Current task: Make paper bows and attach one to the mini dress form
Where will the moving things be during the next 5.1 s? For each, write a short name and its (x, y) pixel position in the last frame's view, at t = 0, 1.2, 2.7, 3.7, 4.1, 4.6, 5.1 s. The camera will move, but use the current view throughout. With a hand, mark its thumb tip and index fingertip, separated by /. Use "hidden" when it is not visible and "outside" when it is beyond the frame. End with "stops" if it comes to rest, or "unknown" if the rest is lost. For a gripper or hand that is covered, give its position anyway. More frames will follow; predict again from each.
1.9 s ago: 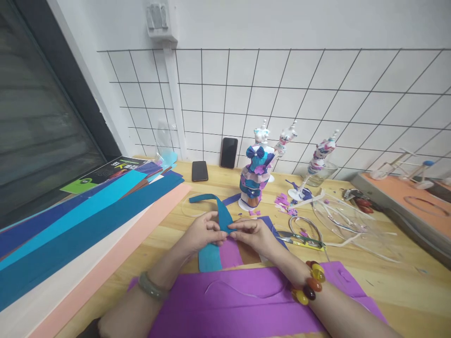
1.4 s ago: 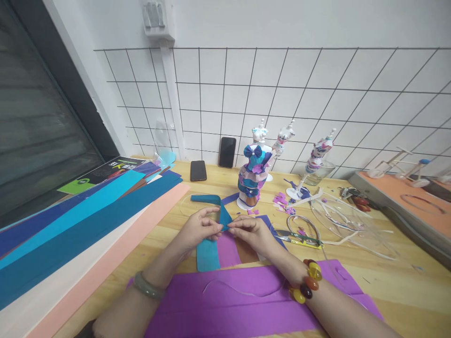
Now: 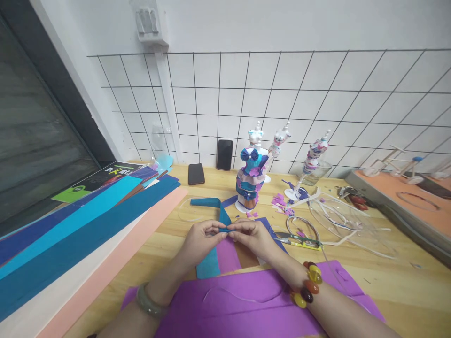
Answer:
left hand: (227, 235)/(227, 228) (227, 232)/(231, 230) (228, 230)/(225, 224) stops
right hand: (229, 234)/(226, 230) (233, 232)/(230, 229) (233, 230)/(232, 221) (231, 232)/(229, 224) stops

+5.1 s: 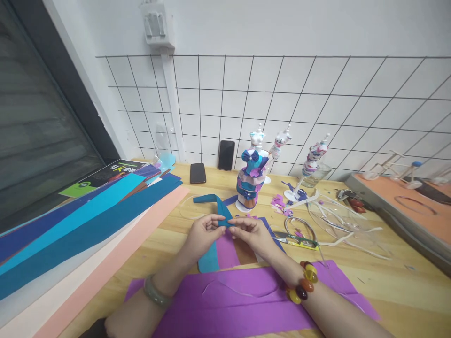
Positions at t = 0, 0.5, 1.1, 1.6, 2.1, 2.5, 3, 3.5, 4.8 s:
left hand: (228, 228)/(227, 219) (226, 229)/(226, 222) (226, 229)/(228, 225) (225, 229)/(227, 226) (225, 230)/(228, 228) (225, 228)/(231, 229) (225, 229)/(232, 229) (225, 229)/(227, 228) (228, 230)/(224, 225)

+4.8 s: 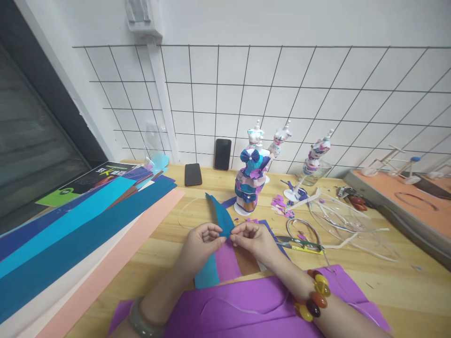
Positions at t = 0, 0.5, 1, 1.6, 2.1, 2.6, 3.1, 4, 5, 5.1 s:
right hand: (230, 237)/(232, 235) (229, 240)/(226, 234) (230, 238)/(222, 237) (230, 239)/(223, 238) (230, 238)/(225, 238) (229, 238)/(227, 238) (229, 239)/(229, 237) stops

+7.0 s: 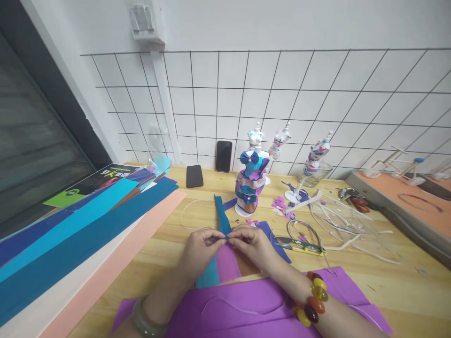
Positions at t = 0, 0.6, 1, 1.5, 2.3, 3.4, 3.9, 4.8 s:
left hand: (225, 240)/(228, 239) (226, 239)/(226, 238) (226, 238)/(226, 237) (225, 239)/(225, 238) (227, 242)/(224, 224) (226, 240)/(224, 229) (225, 240)/(225, 235) (224, 240)/(225, 238)
right hand: (230, 240)/(225, 240) (229, 239)/(229, 237) (231, 239)/(231, 235) (231, 237)/(232, 235) (230, 238)/(230, 232) (229, 241)/(224, 233) (229, 240)/(222, 237) (232, 240)/(224, 238)

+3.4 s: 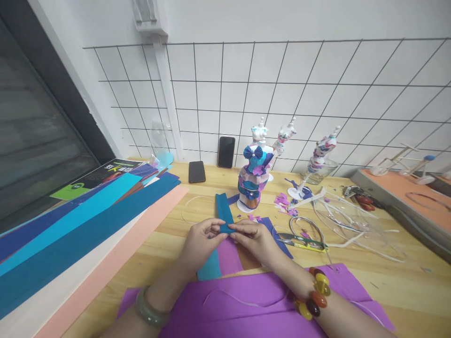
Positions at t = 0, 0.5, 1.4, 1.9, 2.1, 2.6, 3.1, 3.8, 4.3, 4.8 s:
left hand: (228, 234)/(226, 224) (227, 235)/(227, 230) (226, 234)/(227, 233) (230, 235)/(229, 233) (230, 236)/(228, 232) (229, 235)/(228, 233) (229, 234)/(229, 234) (228, 233)/(227, 232) (230, 235)/(226, 219) (230, 236)/(228, 221)

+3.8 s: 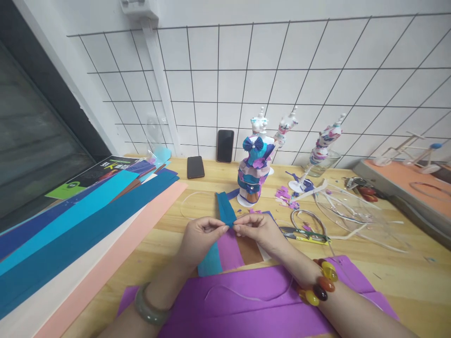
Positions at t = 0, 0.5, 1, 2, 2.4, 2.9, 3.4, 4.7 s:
left hand: (228, 228)/(226, 227) (230, 231)/(226, 214) (231, 231)/(228, 216) (227, 230)/(227, 222) (226, 230)/(228, 226) (229, 231)/(230, 229) (229, 230)/(228, 228) (228, 227)/(226, 225)

